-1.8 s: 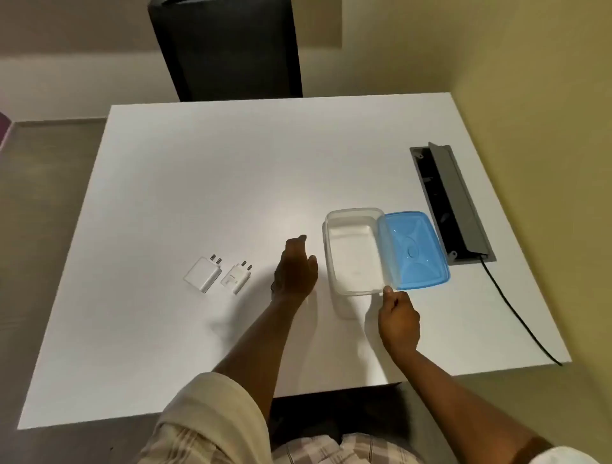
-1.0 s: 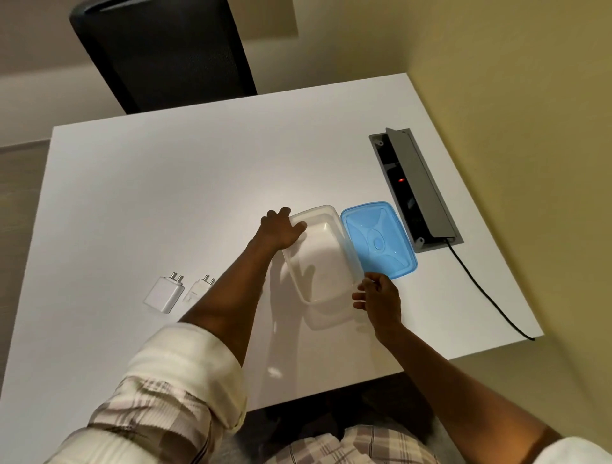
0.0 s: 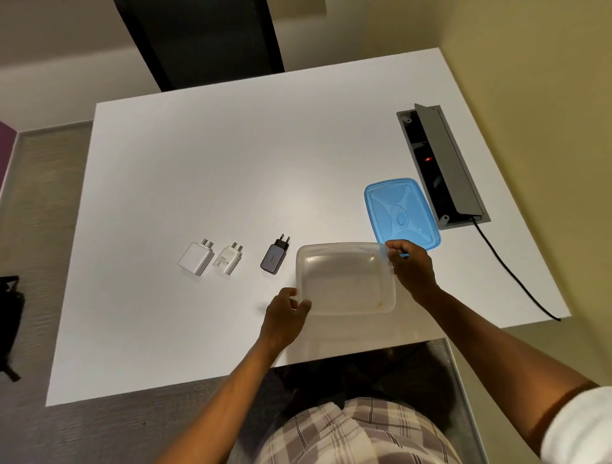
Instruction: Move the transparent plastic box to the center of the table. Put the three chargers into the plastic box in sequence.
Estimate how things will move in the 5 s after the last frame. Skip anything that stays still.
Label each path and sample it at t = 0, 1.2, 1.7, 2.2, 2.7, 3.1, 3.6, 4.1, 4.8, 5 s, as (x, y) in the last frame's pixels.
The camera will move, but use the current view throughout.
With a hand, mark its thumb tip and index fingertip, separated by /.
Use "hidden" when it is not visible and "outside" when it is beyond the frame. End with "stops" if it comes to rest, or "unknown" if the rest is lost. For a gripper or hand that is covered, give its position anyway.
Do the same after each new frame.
transparent plastic box: (345, 278) (333, 275) stops
large square white charger: (196, 258) (196, 258) (191, 260) (190, 260) (197, 253) (236, 239) (319, 278) (316, 284) (311, 279) (310, 278)
left hand: (307, 300)/(297, 293) (206, 317)/(185, 302) (212, 305)/(181, 297) (213, 304)/(180, 296) (212, 305)/(180, 296) (210, 306)/(179, 297) (221, 304)/(192, 287) stops
right hand: (389, 249)/(385, 249) (229, 273)/(226, 261) (183, 273)/(194, 244) (185, 270)/(188, 242) (199, 266)/(192, 234) (239, 260)/(238, 218) (316, 297)/(314, 261) (320, 301)/(310, 267) (278, 257)/(275, 253) (232, 262)/(238, 246)

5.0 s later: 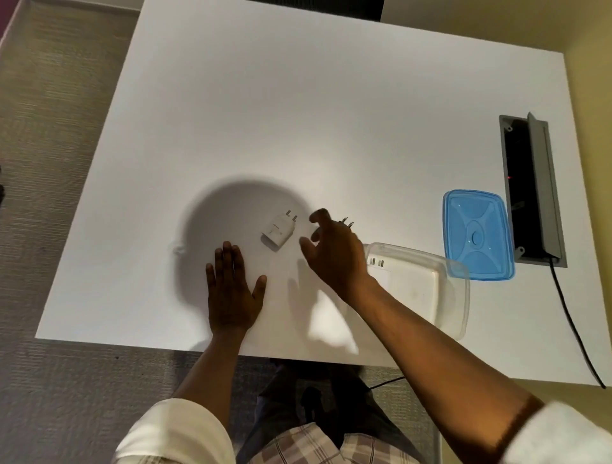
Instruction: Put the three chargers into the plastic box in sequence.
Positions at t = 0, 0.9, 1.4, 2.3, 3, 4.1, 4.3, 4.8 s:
small white charger: (279, 231) (277, 225) (285, 224) (402, 284) hidden (404, 287) stops
dark gray charger: (334, 239) (334, 239) (334, 239) (334, 239) (334, 239) (327, 231) (340, 236) (429, 293)
right hand: (303, 239)/(312, 222) (277, 242)/(283, 212) (281, 244)/(287, 208) (389, 298)/(408, 272) (366, 269)/(378, 237) (318, 247)/(324, 223) (337, 256)/(346, 220) (416, 311)/(431, 274)

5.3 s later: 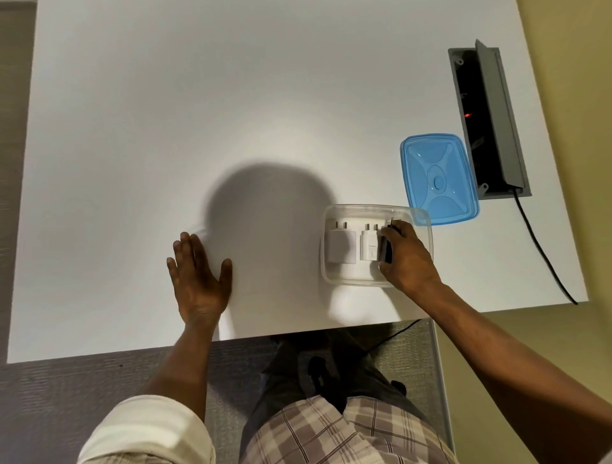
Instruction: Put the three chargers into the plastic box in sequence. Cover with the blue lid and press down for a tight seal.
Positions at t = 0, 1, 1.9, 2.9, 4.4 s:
blue plastic lid: (439, 180) (439, 180) (439, 180) (441, 182) (410, 189)
left hand: (223, 261)/(188, 240) (223, 261)/(189, 239) (352, 222)/(339, 189) (440, 149)/(414, 144) (358, 152)/(351, 160)
right hand: (382, 268)/(383, 233) (386, 265)/(386, 236) (384, 230)/(394, 200) (480, 215)/(479, 215) (472, 220)/(482, 211)

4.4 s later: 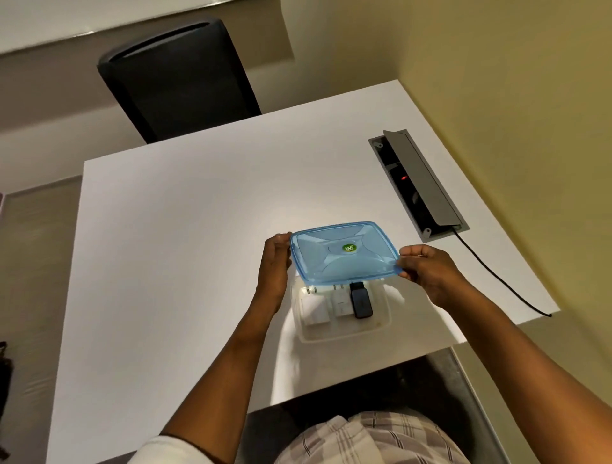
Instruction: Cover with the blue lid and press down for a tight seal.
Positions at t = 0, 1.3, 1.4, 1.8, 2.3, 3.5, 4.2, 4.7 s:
blue plastic lid: (345, 252) (338, 297) (338, 296) (340, 297) (341, 299) (339, 295) stops
left hand: (289, 238)/(294, 242) (334, 319)/(300, 284) (336, 320)/(302, 284) (342, 321)/(308, 285) (342, 323)/(311, 287) (339, 320)/(312, 285) (337, 311)/(311, 280) (339, 299)/(315, 270)
right hand: (396, 264)/(400, 256) (355, 316)/(372, 280) (354, 309)/(372, 276) (352, 303)/(368, 275) (355, 307)/(369, 280) (355, 308)/(370, 278) (352, 303)/(365, 271) (340, 287)/(350, 256)

